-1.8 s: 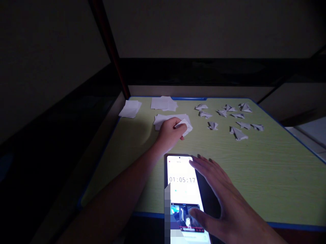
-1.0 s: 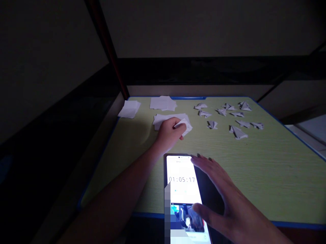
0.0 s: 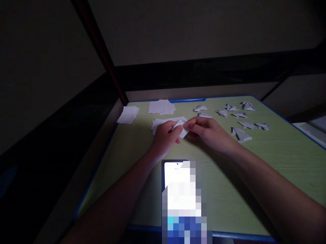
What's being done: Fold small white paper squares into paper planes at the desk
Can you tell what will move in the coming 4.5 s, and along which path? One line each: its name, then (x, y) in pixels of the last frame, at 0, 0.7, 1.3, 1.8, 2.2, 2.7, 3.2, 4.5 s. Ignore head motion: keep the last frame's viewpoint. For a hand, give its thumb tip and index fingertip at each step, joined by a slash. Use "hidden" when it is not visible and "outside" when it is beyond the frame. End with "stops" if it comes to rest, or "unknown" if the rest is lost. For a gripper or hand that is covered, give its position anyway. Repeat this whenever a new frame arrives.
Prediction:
right hand: (184, 126)/(186, 130) (185, 126)/(186, 129) (185, 127)/(187, 131) (191, 122)/(187, 124) (185, 127)/(184, 127) stops

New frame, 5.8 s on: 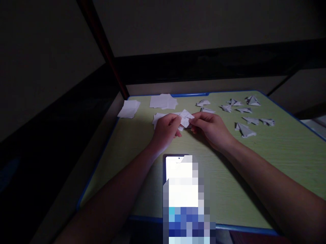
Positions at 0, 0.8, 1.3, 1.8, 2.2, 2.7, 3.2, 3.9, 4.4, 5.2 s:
right hand: (189, 120)/(189, 121) (192, 121)/(191, 116) (200, 211)/(193, 162) (196, 206)/(190, 164) (194, 208)/(189, 164) (208, 171)/(202, 146) (185, 117)/(186, 113) (183, 119)/(186, 122) (189, 118)/(190, 121) (191, 114)/(192, 126)

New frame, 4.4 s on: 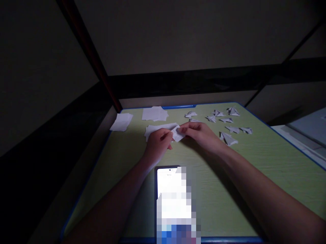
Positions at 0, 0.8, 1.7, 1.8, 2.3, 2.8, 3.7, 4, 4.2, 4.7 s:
right hand: (179, 131)/(180, 133) (180, 128)/(182, 138) (176, 137)/(178, 138) stops

